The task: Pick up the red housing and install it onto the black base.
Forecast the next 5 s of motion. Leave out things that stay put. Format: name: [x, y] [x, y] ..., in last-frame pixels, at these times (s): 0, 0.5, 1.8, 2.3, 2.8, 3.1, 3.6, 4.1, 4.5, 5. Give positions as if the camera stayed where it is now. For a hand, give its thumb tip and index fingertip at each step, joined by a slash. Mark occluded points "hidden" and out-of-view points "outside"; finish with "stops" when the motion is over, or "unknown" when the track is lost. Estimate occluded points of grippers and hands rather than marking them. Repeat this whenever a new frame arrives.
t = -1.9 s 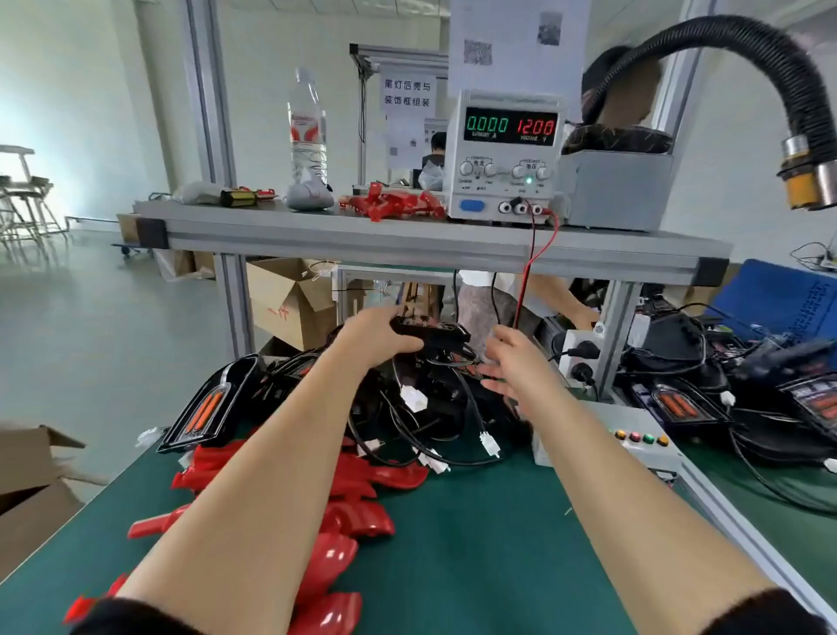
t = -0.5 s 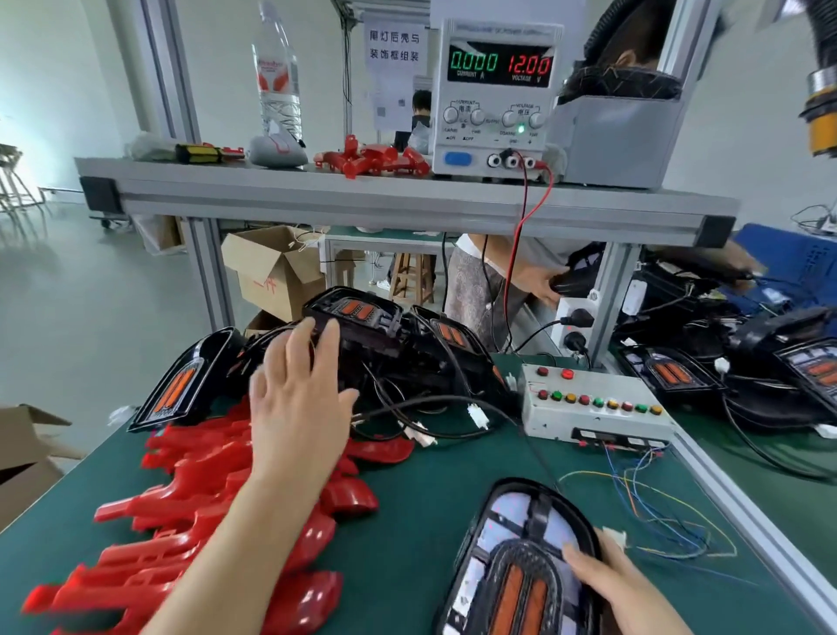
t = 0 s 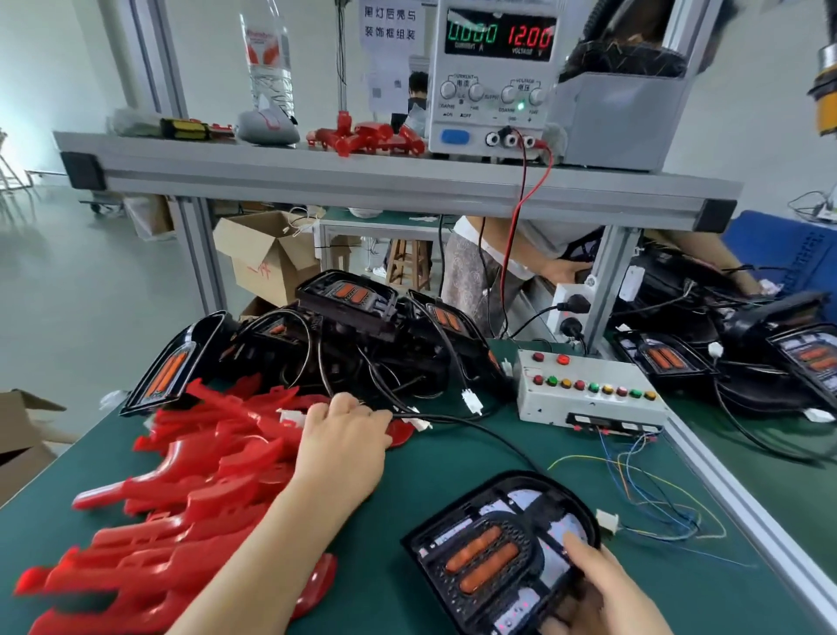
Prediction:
black tail light base with cable: [504, 556] [486, 576] [475, 556] [488, 563] [501, 569] [509, 573] [481, 579] [474, 586] stops
curved red plastic housing: hidden hidden [440, 356] [461, 412] [484, 473] [499, 513] [493, 494] [495, 516] stops
left hand: [391, 423]/[391, 406] [336, 429]/[350, 427] [451, 373]/[455, 321] unknown
right hand: [559, 538]/[548, 517] [565, 601]/[585, 591] [545, 525]/[518, 524] unknown

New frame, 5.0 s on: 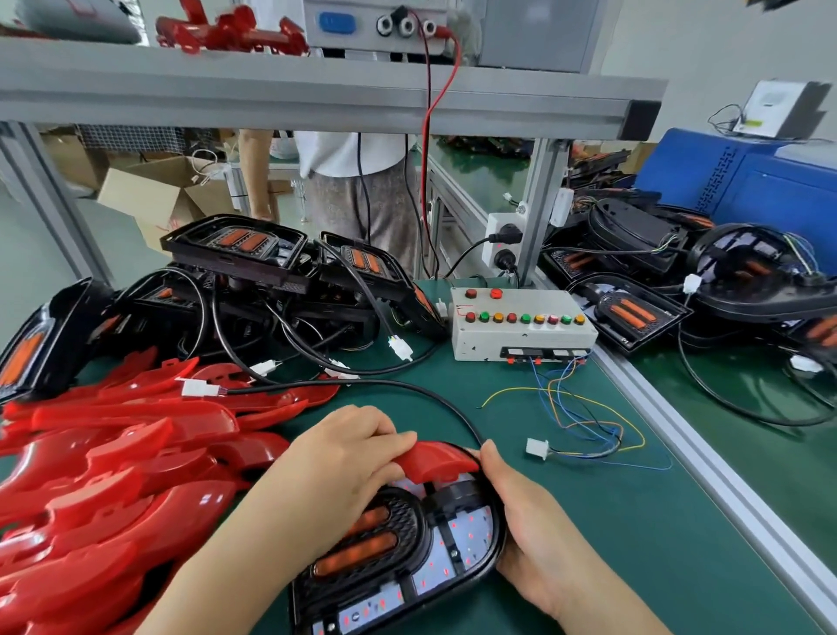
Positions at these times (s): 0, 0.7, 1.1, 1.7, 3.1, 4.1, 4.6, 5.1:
black tail light base with cable: [399, 539] [396, 538] [408, 526] [412, 517] [408, 513] [404, 521] [404, 514] [416, 514]
curved red plastic housing: [418, 462] [416, 471] [422, 451] [430, 446] [410, 438] [409, 443] [411, 439] [423, 446]
left hand: [391, 492]/[409, 456] [416, 472]/[420, 436] [425, 444]/[421, 416] [424, 453]/[449, 408] [378, 410]/[382, 388] [354, 426]/[390, 365] [370, 401]/[353, 432] [372, 407]/[388, 369]
right hand: [475, 443]/[430, 458] [458, 468]/[434, 454] [446, 435]/[439, 442] [455, 417]/[437, 432] [445, 406]/[422, 425] [442, 421]/[421, 431] [447, 436]/[431, 424] [442, 389]/[441, 415]

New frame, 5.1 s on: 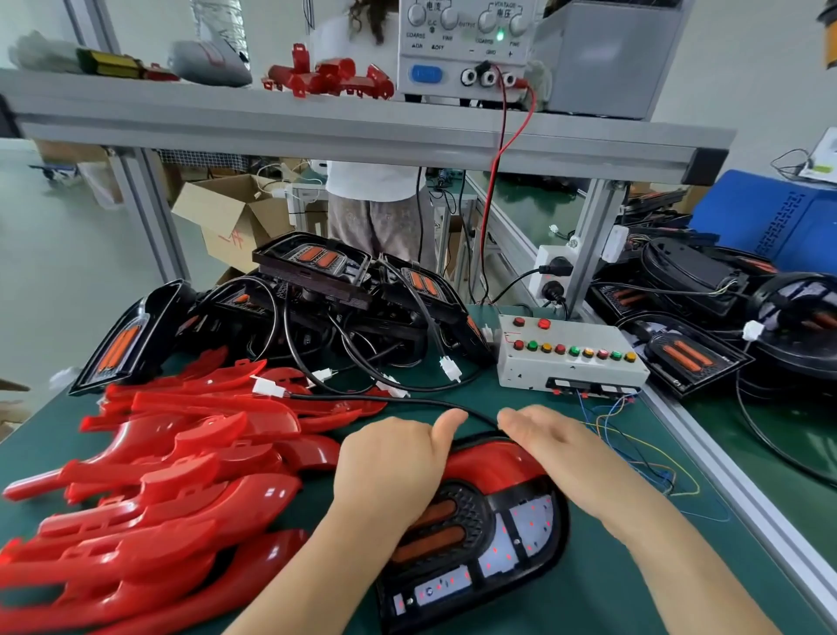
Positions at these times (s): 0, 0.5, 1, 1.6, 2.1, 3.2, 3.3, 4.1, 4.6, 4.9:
black tail light base with cable: [464, 530] [469, 533] [478, 530] [486, 529] [468, 497] [448, 506] [449, 504] [453, 519] [451, 532] [452, 531]
curved red plastic housing: [473, 465] [470, 466] [462, 468] [474, 471] [466, 437] [452, 453] [452, 452] [453, 467] stops
curved red plastic housing: hidden hidden hidden hidden hidden [256, 411] [311, 391] [504, 548] [504, 557] [505, 560]
left hand: [425, 421]/[442, 386] [438, 411]/[407, 452] [386, 372]/[418, 447] [431, 468]/[429, 474] [397, 436]/[400, 436] [269, 439]/[271, 418] [327, 405]/[348, 372] [534, 571]/[525, 453] [548, 593]/[545, 503] [536, 591]/[532, 540]
right hand: [500, 410]/[492, 437] [488, 400]/[486, 421] [498, 398]/[487, 436] [512, 409]/[507, 450] [522, 466]/[499, 478] [518, 475]/[483, 486] [521, 480]/[483, 486] [548, 496]/[491, 504] [529, 517]/[496, 503] [528, 525]/[497, 507]

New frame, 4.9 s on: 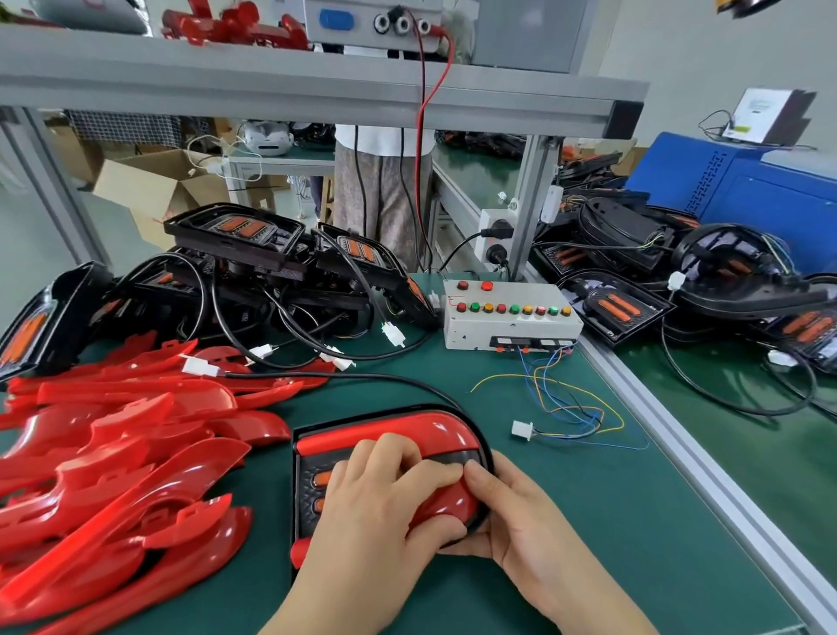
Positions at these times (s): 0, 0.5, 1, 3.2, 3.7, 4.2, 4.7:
black tail light base with cable: [390, 484] [401, 466] [398, 463] [442, 478] [430, 490] stops
curved red plastic housing: [390, 429] [419, 418] [409, 415] [413, 431] [427, 417] [436, 419] [419, 436]
curved red plastic housing: [438, 504] [446, 486] [443, 481] [497, 484] [476, 492] [478, 505] [477, 506]
left hand: [465, 527]/[465, 483] [426, 502]/[434, 456] [419, 491]/[411, 439] [317, 429]/[334, 502] [394, 391]/[405, 387] [418, 420]/[414, 415] [379, 379]/[389, 426]
right hand: [459, 470]/[434, 458] [469, 440]/[445, 440] [449, 452]/[446, 413] [496, 385]/[478, 366] [467, 365]/[434, 404] [430, 340]/[448, 364] [419, 333]/[448, 362]

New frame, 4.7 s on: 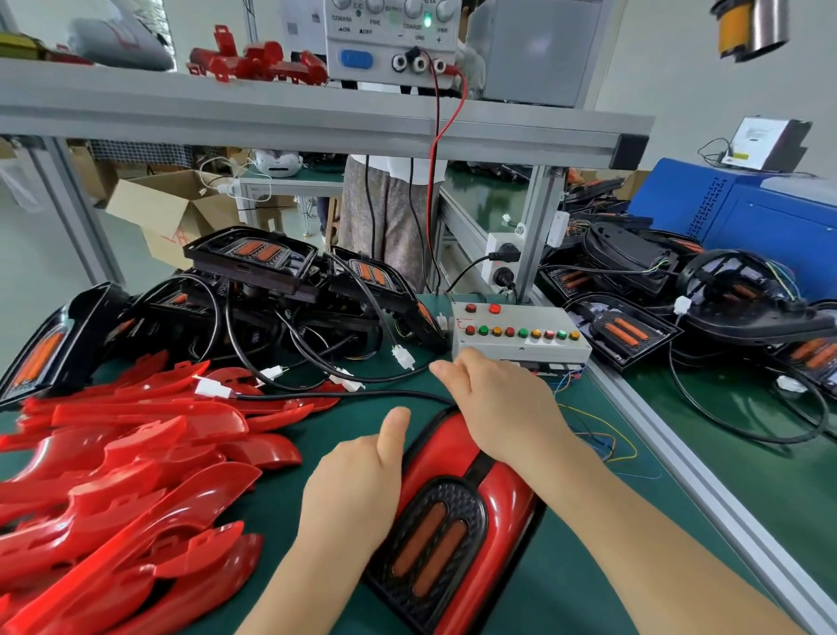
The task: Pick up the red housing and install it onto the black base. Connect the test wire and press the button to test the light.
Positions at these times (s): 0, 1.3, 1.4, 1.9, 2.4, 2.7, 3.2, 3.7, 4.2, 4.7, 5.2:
black tail light base with cable: [447, 524] [437, 511] [439, 507] [445, 512] [453, 514] stops
curved red plastic housing: [432, 461] [403, 473] [406, 472] [411, 486] [420, 488] stops
curved red plastic housing: [493, 537] [493, 504] [490, 499] [489, 500] [499, 504] stops
test wire with white connector: [535, 457] [535, 457] [535, 457] [535, 457] [535, 457] [535, 457] [535, 457] [549, 421] [495, 442] [491, 442] [489, 438]
left hand: [393, 404]/[401, 450] [454, 416]/[443, 428] [448, 418]/[438, 426] [425, 420]/[420, 440] [217, 358]/[221, 350] [222, 381]/[213, 371] [327, 269]/[321, 266] [467, 396]/[480, 366] [469, 444]/[488, 434] [461, 448]/[481, 435] [463, 436]/[481, 420]
right hand: [433, 358]/[461, 387] [476, 405]/[453, 437] [463, 422]/[450, 434] [466, 425]/[453, 452] [481, 420]/[477, 434] [521, 420]/[512, 422] [525, 420]/[542, 431] [552, 436]/[549, 431] [512, 440]/[507, 439] [508, 440]/[509, 443] [498, 446]/[501, 446]

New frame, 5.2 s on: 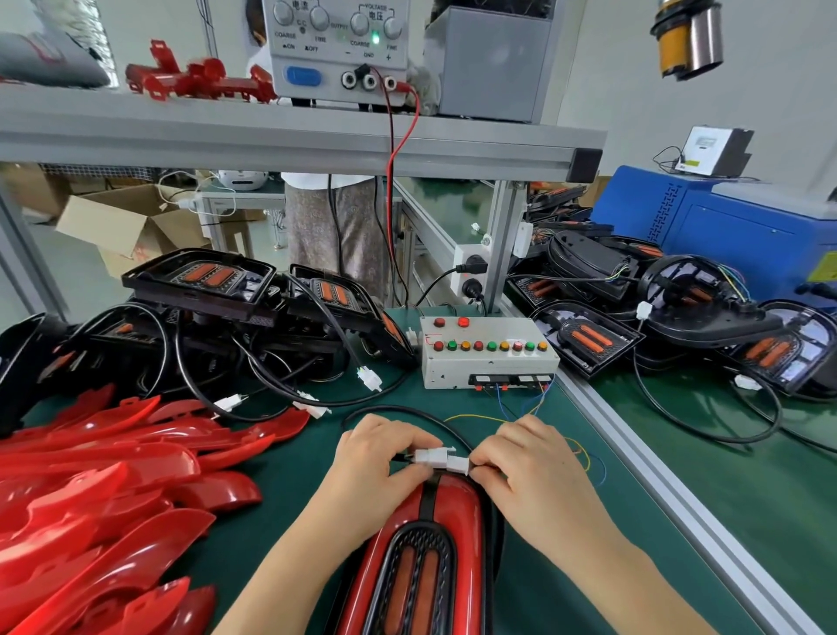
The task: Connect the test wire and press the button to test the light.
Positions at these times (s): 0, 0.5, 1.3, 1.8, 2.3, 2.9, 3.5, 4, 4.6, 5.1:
black tail light base with cable: [418, 556] [418, 556] [418, 556] [418, 556] [418, 556] [411, 557] [382, 521] [382, 537] [379, 545] [382, 544]
curved red plastic housing: [381, 537] [381, 537] [381, 537] [381, 537] [381, 537] [368, 537] [337, 503] [332, 518] [327, 529] [328, 530]
curved red plastic housing: [467, 547] [467, 547] [467, 547] [467, 547] [467, 547] [456, 543] [417, 502] [419, 516] [416, 525] [419, 523]
test wire with white connector: [458, 463] [452, 462] [453, 459] [446, 458] [467, 458] [494, 484] [480, 502] stops
left hand: [431, 463]/[448, 446] [429, 463]/[444, 443] [424, 462]/[441, 442] [433, 460]/[442, 442] [412, 447]/[404, 418] [381, 522]/[363, 522] [350, 498]/[334, 464] [345, 487]/[349, 474] [343, 485]/[353, 481] [343, 487]/[354, 482]
right hand: [468, 471]/[471, 470] [467, 484]/[469, 478] [465, 446]/[461, 468] [456, 447]/[456, 479] [481, 445]/[486, 474] [505, 464]/[502, 469] [460, 368]/[441, 333] [452, 366]/[436, 333] [458, 363]/[440, 332] [487, 363]/[469, 330]

